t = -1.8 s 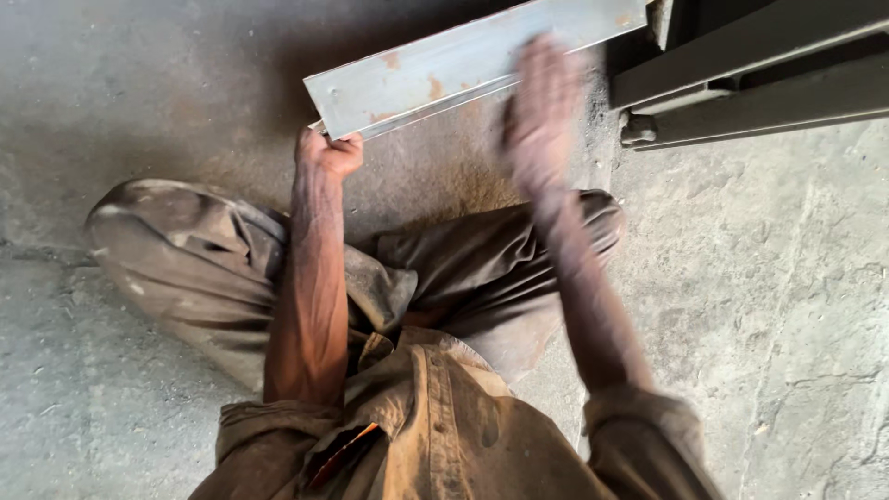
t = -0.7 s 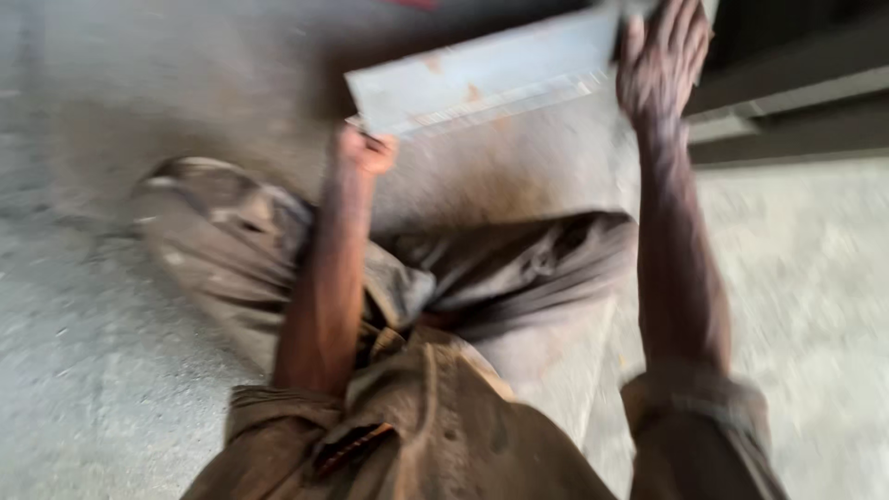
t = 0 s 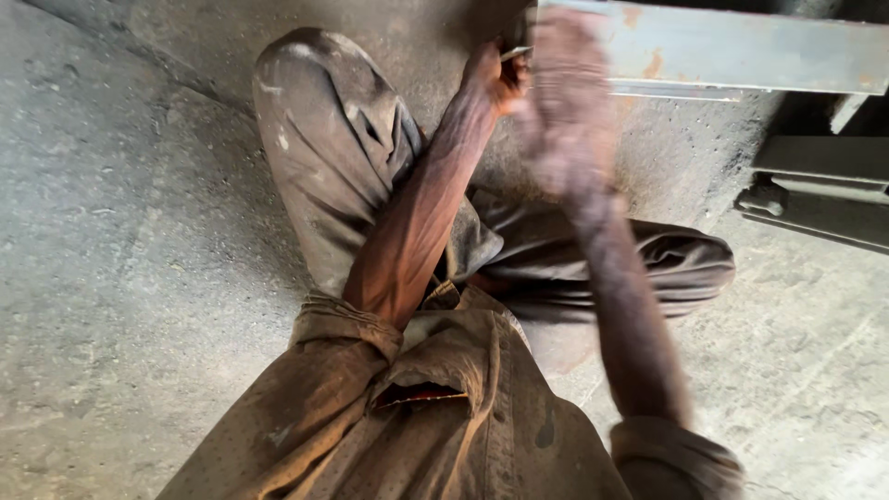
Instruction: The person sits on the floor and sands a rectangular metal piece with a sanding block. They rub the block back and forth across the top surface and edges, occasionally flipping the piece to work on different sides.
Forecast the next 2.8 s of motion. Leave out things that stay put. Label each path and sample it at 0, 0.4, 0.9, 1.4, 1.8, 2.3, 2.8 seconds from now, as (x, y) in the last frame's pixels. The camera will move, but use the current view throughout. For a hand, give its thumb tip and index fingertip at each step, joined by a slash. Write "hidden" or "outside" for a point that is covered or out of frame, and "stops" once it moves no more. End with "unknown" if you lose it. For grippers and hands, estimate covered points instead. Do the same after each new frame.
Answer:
rectangular metal piece with red-and-white striped face: (702, 53) (694, 51) (668, 64) (668, 60) (696, 59) (585, 117) (531, 111)
brown sandpaper pad: hidden hidden hidden hidden (649, 95) (616, 188) (666, 168)
left hand: (508, 7)/(534, 13) (503, 4)/(531, 13) outside/(533, 5) (515, 5)/(530, 6) outside outside/(469, 8) (429, 0)/outside
right hand: (563, 83)/(596, 16) (555, 100)/(574, 43) (789, 95)/(874, 38) (795, 100)/(870, 41) (638, 153)/(681, 94) (562, 203)/(619, 173) (701, 147)/(724, 153)

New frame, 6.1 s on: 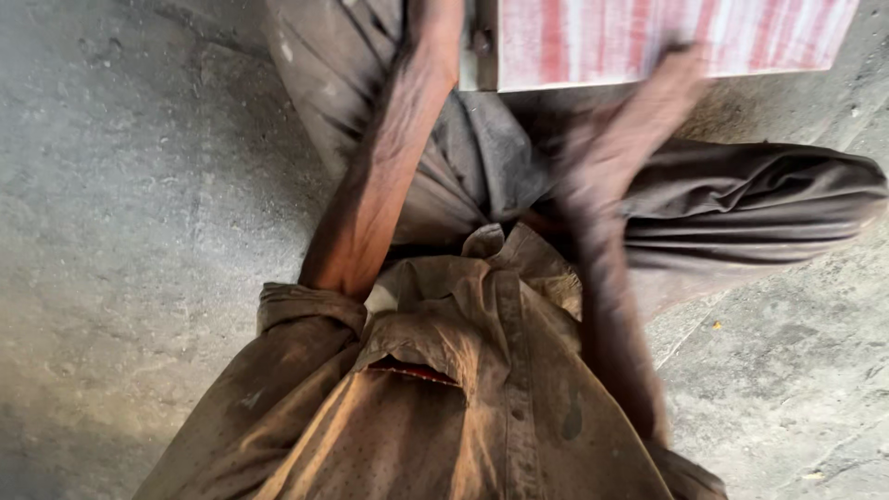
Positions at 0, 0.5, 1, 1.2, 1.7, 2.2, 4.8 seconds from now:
rectangular metal piece with red-and-white striped face: hidden hidden (527, 17) (536, 13) outside (675, 6) outside
brown sandpaper pad: (672, 69) (658, 57) (747, 63) (717, 63) (784, 56) (544, 75) hidden
right hand: (560, 93)/(626, 54) (564, 88)/(627, 51) (755, 43)/(820, 47) (768, 25)/(834, 37) (837, 6)/(861, 34) (478, 134)/(543, 75) outside

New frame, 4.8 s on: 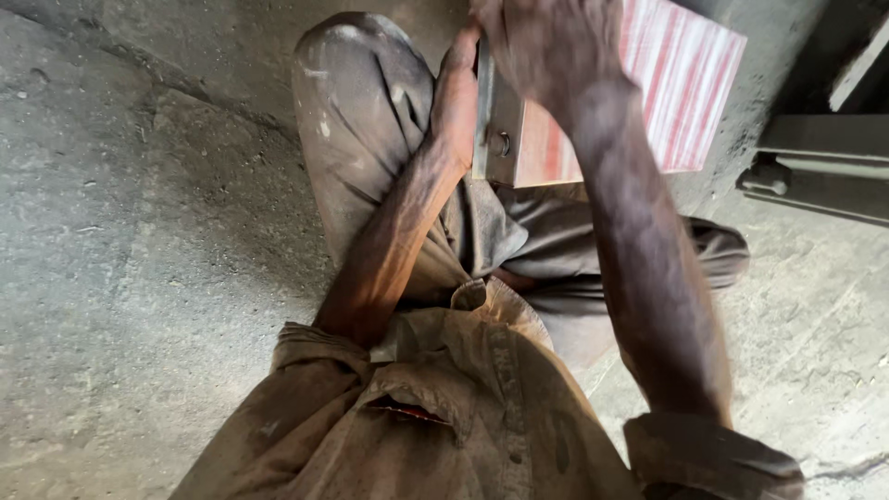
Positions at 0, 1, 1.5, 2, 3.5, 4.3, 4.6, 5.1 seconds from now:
rectangular metal piece with red-and-white striped face: (625, 90) (686, 124) (777, 243) (808, 289) (799, 252) (877, 291) (861, 288) (867, 295)
brown sandpaper pad: hidden (726, 289) (779, 330) outside (800, 362) (881, 368) (848, 359) (887, 360)
left hand: (472, 17)/(505, 11) (648, 33)/(660, 39) (843, 158)/(787, 172) (866, 260)/(831, 255) (833, 173)/(793, 189) outside outside outside
right hand: (475, 28)/outside (665, 342)/(727, 296) (689, 356)/(745, 321) (852, 304)/outside (730, 385)/(744, 346) (799, 376)/(845, 334) (777, 363)/(814, 321) (795, 373)/(856, 343)

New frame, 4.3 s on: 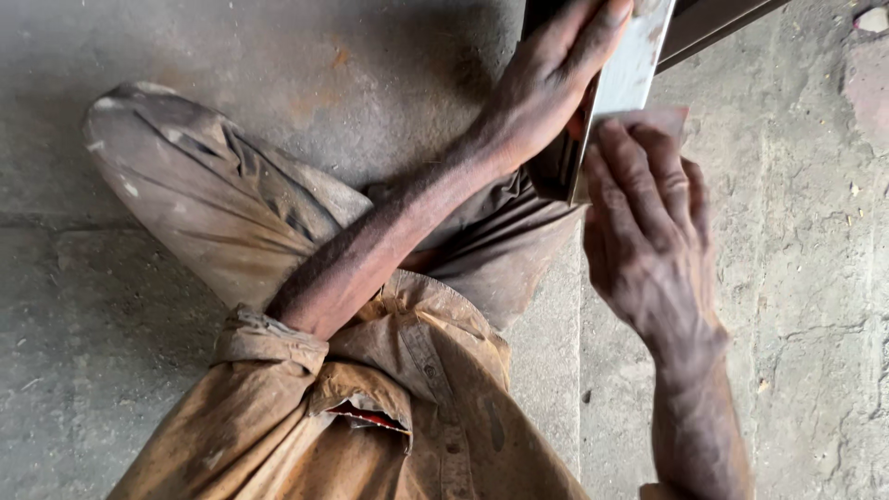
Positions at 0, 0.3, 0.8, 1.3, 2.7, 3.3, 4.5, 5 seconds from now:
rectangular metal piece with red-and-white striped face: (618, 83) (623, 92) (626, 93) (613, 81) (594, 130) (581, 139) (546, 142) (544, 157)
brown sandpaper pad: (646, 133) (642, 149) (652, 126) (686, 80) (712, 180) (600, 234) (589, 265) (562, 257)
left hand: (608, 31)/outside (630, 52)/(653, 33) (634, 51)/(655, 20) (625, 44)/(652, 18) (565, 82)/(588, 98) (547, 149)/(578, 135) (503, 135)/(529, 133) (503, 174)/(528, 166)
right hand: (609, 182)/(602, 124) (606, 188)/(595, 134) (615, 184)/(616, 126) (615, 161)/(601, 107) (696, 197)/(696, 187) (601, 222)/(611, 209) (577, 267)/(565, 234) (554, 258)/(566, 233)

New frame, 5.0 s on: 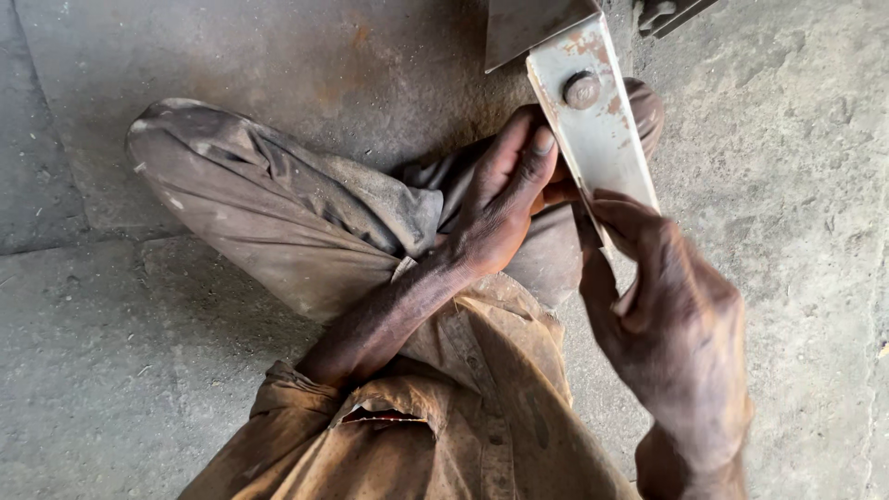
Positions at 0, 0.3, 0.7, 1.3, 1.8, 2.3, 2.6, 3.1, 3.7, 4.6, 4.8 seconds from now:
rectangular metal piece with red-and-white striped face: (590, 118) (568, 86) (566, 82) (559, 126) (495, 70) (444, 37) (447, 46) (451, 58) (447, 38) (401, 18) (394, 27)
brown sandpaper pad: (614, 239) (611, 148) (608, 153) (589, 253) (614, 215) (557, 168) (425, 198) (397, 202) (403, 217) (486, 121) (367, 54)
left hand: (541, 144)/(572, 130) (539, 152)/(568, 143) (554, 148)/(578, 126) (499, 111)/(530, 105) (385, 45)/(423, 28) (311, 41)/(343, 17) (318, 59)/(344, 32) (334, 76)/(359, 44) (350, 63)/(375, 32) (260, 16)/(285, 1) (250, 25)/(272, 16)
right hand: (604, 240)/(618, 211) (588, 165)/(613, 154) (589, 163)/(624, 158) (599, 264)/(623, 245) (633, 222)/(633, 203) (578, 177)/(563, 171) (449, 229)/(425, 181) (420, 241)/(391, 191) (415, 253)/(379, 180) (505, 137)/(504, 71) (403, 103)/(362, 53)

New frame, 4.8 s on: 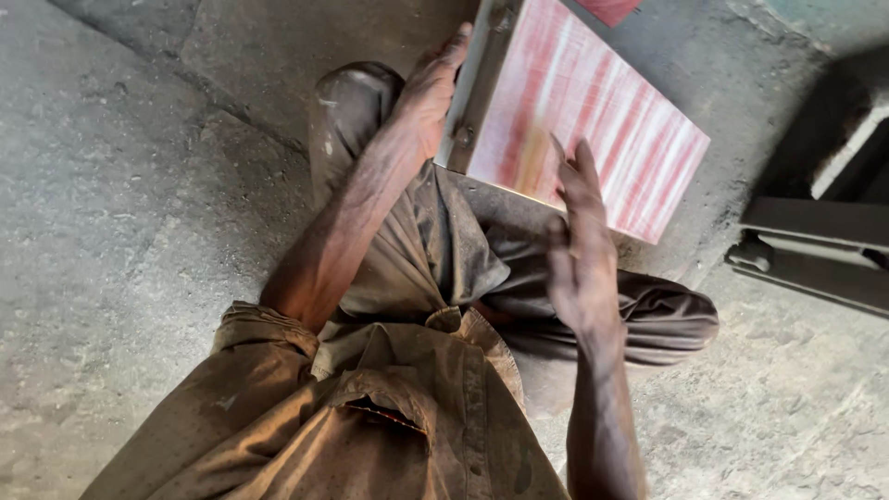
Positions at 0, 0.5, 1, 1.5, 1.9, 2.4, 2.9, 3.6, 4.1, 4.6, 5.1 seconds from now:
rectangular metal piece with red-and-white striped face: (569, 125) (574, 134) (576, 140) (579, 135) (556, 163) (538, 167) (536, 168) (551, 164) (580, 146) (562, 156) (557, 157)
left hand: (466, 30)/(483, 30) (476, 60)/(481, 57) (469, 65)/(493, 69) (459, 66)/(480, 69) (431, 72)/(465, 78) (415, 60)/(445, 71) (410, 65)/(444, 77) (422, 91)/(416, 65) (363, 67)/outside (419, 54)/(451, 61) (418, 67)/(448, 87)
right hand: (556, 222)/(563, 168) (492, 75)/outside (492, 108)/(505, 33) (450, 194)/(458, 121) (524, 184)/(570, 141) (561, 180)/(611, 150) (625, 161)/(668, 135) (484, 128)/(515, 80) (452, 112)/(471, 62) (482, 121)/(500, 74) (527, 120)/(546, 76)

